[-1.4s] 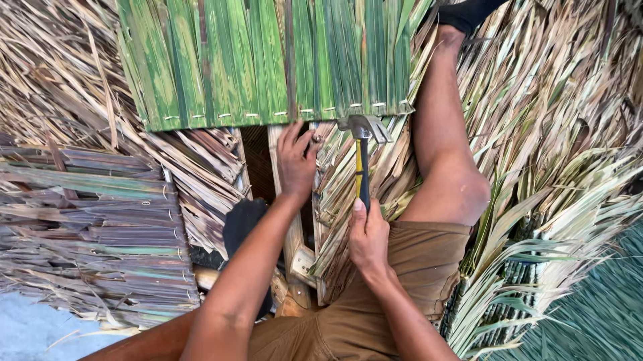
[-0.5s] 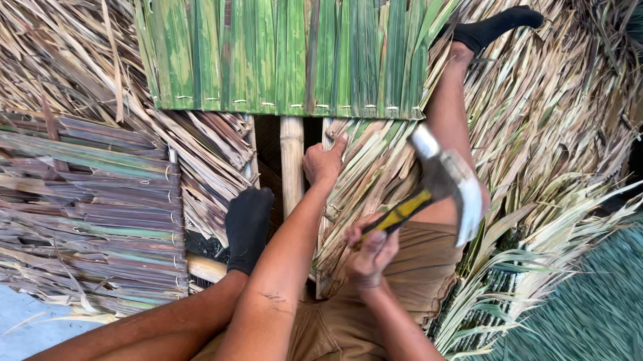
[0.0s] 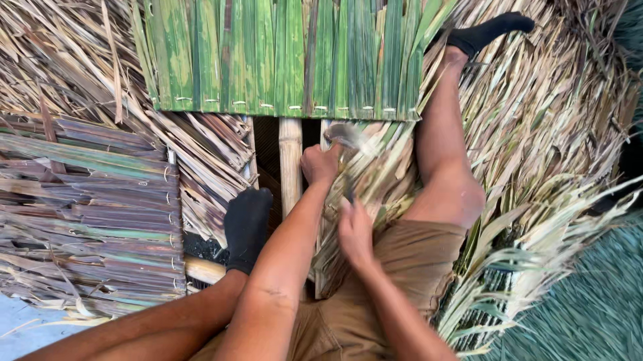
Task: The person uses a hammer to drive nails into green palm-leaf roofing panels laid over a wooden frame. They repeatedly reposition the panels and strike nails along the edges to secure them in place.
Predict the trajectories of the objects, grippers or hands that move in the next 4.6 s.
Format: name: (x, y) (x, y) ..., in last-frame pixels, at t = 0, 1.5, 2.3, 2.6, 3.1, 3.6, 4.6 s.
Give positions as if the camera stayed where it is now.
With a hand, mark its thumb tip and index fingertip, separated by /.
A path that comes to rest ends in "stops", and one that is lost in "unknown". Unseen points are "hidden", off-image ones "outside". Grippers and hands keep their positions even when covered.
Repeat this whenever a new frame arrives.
claw hammer with yellow and black handle: (348, 170) outside outside outside (503, 350) outside (382, 204)
green palm-leaf panel with yellowish side: hidden hidden hidden hidden outside outside (324, 112)
left hand: (342, 139)/(325, 158) outside outside outside (479, 327)/(481, 327) (541, 319)/(549, 314) (216, 87)/(220, 83)
right hand: (360, 192)/(357, 188) outside outside outside (466, 358)/outside outside (369, 246)/(387, 227)

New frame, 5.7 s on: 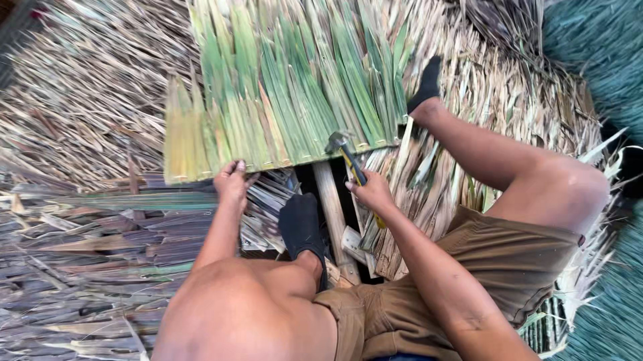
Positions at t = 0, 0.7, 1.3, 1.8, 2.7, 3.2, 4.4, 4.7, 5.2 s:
claw hammer with yellow and black handle: (352, 165) (364, 112) (373, 109) (380, 90) (366, 54) (363, 98) (354, 138) (352, 140) (354, 126)
green palm-leaf panel with yellowish side: (286, 105) (305, 111) (288, 91) (284, 85) (303, 45) (296, 74) (288, 72) (286, 63) (282, 76)
small metal nail: hidden hidden hidden hidden hidden hidden (307, 135) (325, 122) (330, 126)
left hand: (246, 166)/(248, 164) (246, 138)/(247, 137) (232, 101)/(233, 100) (224, 122)/(225, 116) (202, 49)/(204, 50) (304, 150)/(304, 148) (305, 134)/(304, 134) (322, 123)/(321, 118) (330, 131)/(329, 131)
right hand: (348, 186)/(355, 184) (350, 124)/(354, 122) (359, 130)/(362, 114) (352, 103)/(359, 98) (339, 70)/(346, 65) (345, 121)/(349, 115) (358, 156)/(368, 163) (354, 160)/(364, 167) (361, 154)/(369, 167)

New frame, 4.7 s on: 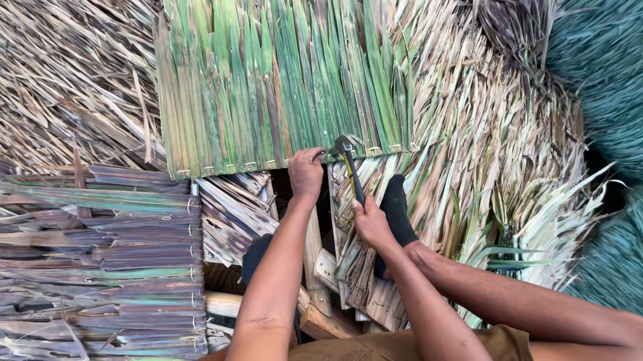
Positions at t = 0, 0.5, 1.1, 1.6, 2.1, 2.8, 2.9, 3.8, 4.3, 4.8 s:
claw hammer with yellow and black handle: (353, 175) (358, 167) (358, 171) (346, 179) (366, 167) (368, 171) (387, 157) (426, 199) (355, 181) (352, 161)
green palm-leaf panel with yellowish side: (286, 85) (280, 89) (278, 89) (277, 88) (292, 87) (287, 95) (285, 95) (277, 99) (274, 98) (270, 144)
left hand: (321, 153)/(320, 148) (328, 161)/(327, 160) (325, 157)/(328, 155) (324, 156)/(326, 155) (309, 147)/(320, 137) (310, 164)/(319, 158) (311, 165)/(319, 159) (310, 167)/(317, 159) (313, 168)/(322, 159) (298, 163)/(300, 162)
right hand: (353, 199)/(362, 205) (364, 202)/(370, 214) (362, 201)/(370, 210) (354, 204)/(359, 214) (368, 191)/(367, 206) (373, 202)/(372, 215) (382, 205)/(376, 213) (379, 197)/(370, 198) (363, 199)/(369, 209) (353, 193)/(359, 205)

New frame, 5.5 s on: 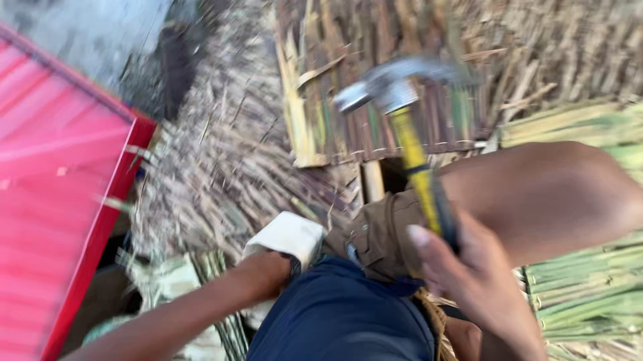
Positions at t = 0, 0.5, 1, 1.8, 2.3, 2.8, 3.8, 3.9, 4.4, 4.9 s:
claw hammer with yellow and black handle: (414, 155) (239, 229) (618, 244) (477, 257) (489, 248) (486, 262) (492, 246) (545, 243) (599, 287) (576, 323)
small metal nail: hidden hidden (441, 150) (463, 226) (462, 223) hidden hidden hidden hidden hidden
left hand: (285, 285)/(284, 277) (265, 281)/(266, 273) (456, 164)/(456, 158) (459, 224)/(462, 225) (457, 221)/(460, 223) (446, 210)/(449, 198) (433, 186)/(425, 184) (433, 183)/(429, 178) (430, 190)/(427, 182) (435, 189)/(430, 183)
right hand: (414, 230)/(421, 239) (272, 271)/(290, 261) (596, 314)/(576, 298) (466, 283)/(454, 293) (473, 269)/(463, 280) (470, 281)/(456, 289) (482, 264)/(477, 278) (509, 269)/(498, 276) (526, 300)/(514, 294) (519, 301)/(502, 297)

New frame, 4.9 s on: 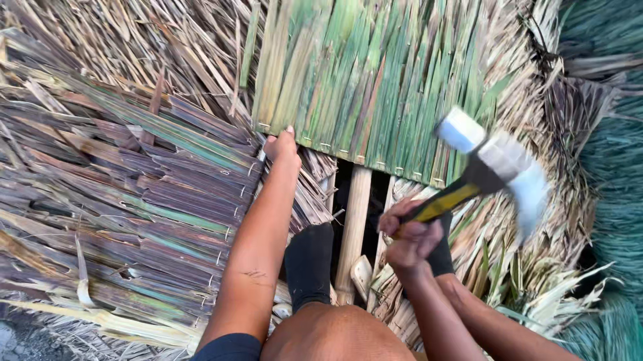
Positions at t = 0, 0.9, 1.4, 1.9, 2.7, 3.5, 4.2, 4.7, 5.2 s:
claw hammer with yellow and black handle: (457, 193) (258, 358) outside outside outside outside outside (557, 322) (286, 221)
green palm-leaf panel with brown streaks: hidden hidden hidden hidden hidden outside outside outside (323, 187)
left hand: (289, 126)/(281, 122) outside outside outside outside outside outside (438, 311)/(448, 302) (257, 208)/(258, 201)
right hand: (407, 215)/(396, 215) outside outside outside outside outside outside outside (281, 256)/(293, 245)

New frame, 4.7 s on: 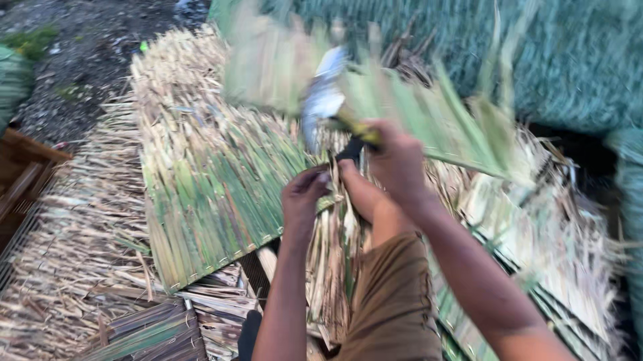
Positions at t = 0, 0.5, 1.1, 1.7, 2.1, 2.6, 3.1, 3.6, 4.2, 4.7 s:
claw hammer with yellow and black handle: (347, 120) (228, 222) (298, 214) (297, 210) (298, 210) (291, 214) (293, 215) (300, 218) (298, 217) (310, 184)
green palm-leaf panel with brown streaks: (377, 105) (228, 184) (224, 171) (219, 184) (208, 187) (208, 187) (208, 187) (217, 183) stops
left hand: (323, 179)/(324, 170) (221, 238)/(220, 234) (212, 237)/(212, 236) (215, 249)/(215, 248) (248, 222)/(247, 215) (275, 218)/(275, 216) (274, 217)/(275, 216) (258, 236)/(257, 239) (254, 229)/(252, 233) (251, 226)/(248, 232)
right hand: (370, 157)/(370, 134) (242, 244)/(247, 233) (308, 232)/(314, 231) (309, 227)/(322, 226) (309, 228)/(322, 229) (303, 235)/(316, 239) (300, 239)/(313, 244) (308, 238)/(321, 245) (310, 235)/(323, 246) (307, 225)/(308, 231)

